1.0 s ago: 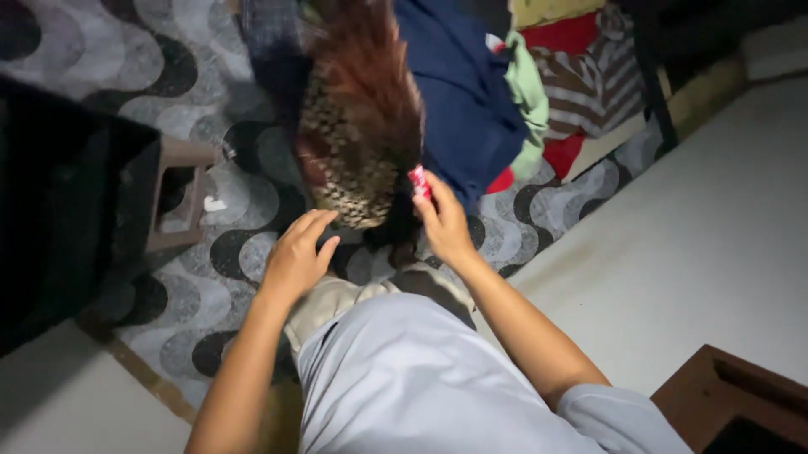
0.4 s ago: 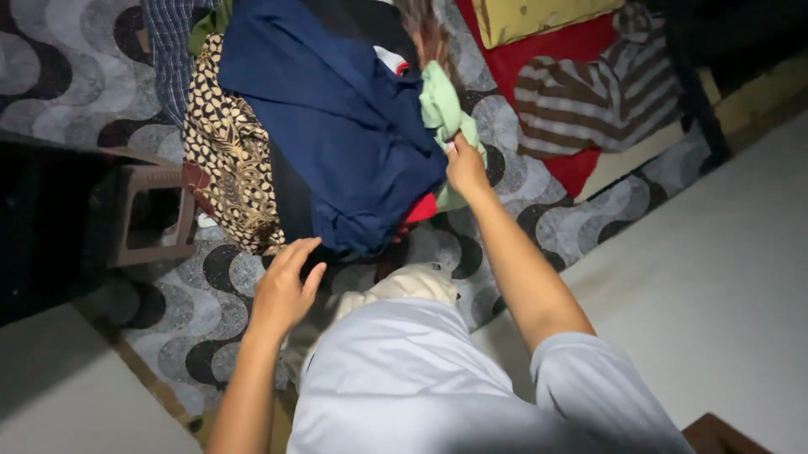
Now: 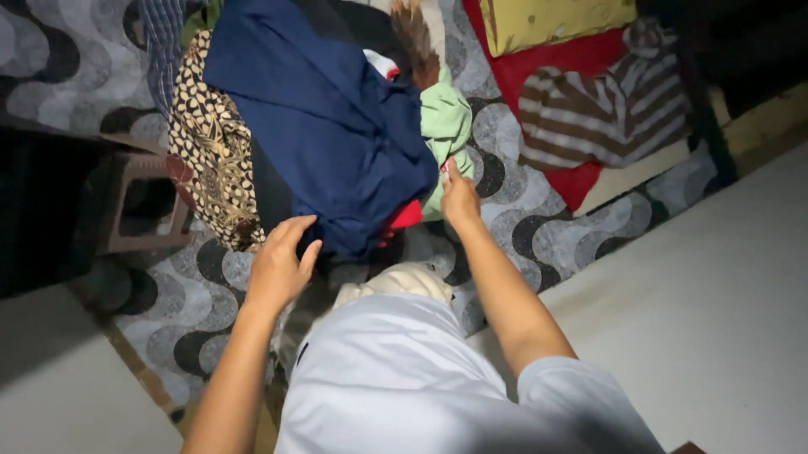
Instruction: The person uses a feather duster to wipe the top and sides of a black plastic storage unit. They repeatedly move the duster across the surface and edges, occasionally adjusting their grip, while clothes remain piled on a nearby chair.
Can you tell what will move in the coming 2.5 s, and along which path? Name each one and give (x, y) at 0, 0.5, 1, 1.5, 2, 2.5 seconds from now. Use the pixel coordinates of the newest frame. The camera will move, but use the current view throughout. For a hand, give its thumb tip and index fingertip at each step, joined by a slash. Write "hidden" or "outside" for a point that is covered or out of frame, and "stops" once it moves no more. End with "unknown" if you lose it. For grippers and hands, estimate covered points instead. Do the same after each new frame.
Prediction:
brown feather duster with red handle: (420, 61) (430, 65) (435, 59) (527, 149) (503, 183) (479, 165)
light green garment: (446, 129) (446, 129) (446, 129) (446, 130) (423, 136) (427, 138)
left hand: (318, 242)/(315, 219) (317, 197)/(292, 175) (322, 184)/(303, 154) (451, 144)/(467, 127) (424, 148)/(426, 146) (434, 149)/(430, 147)
right hand: (446, 179)/(449, 158) (450, 190)/(460, 163) (463, 174)/(466, 162) (516, 234)/(521, 230) (503, 258)/(506, 256) (488, 245)/(490, 242)

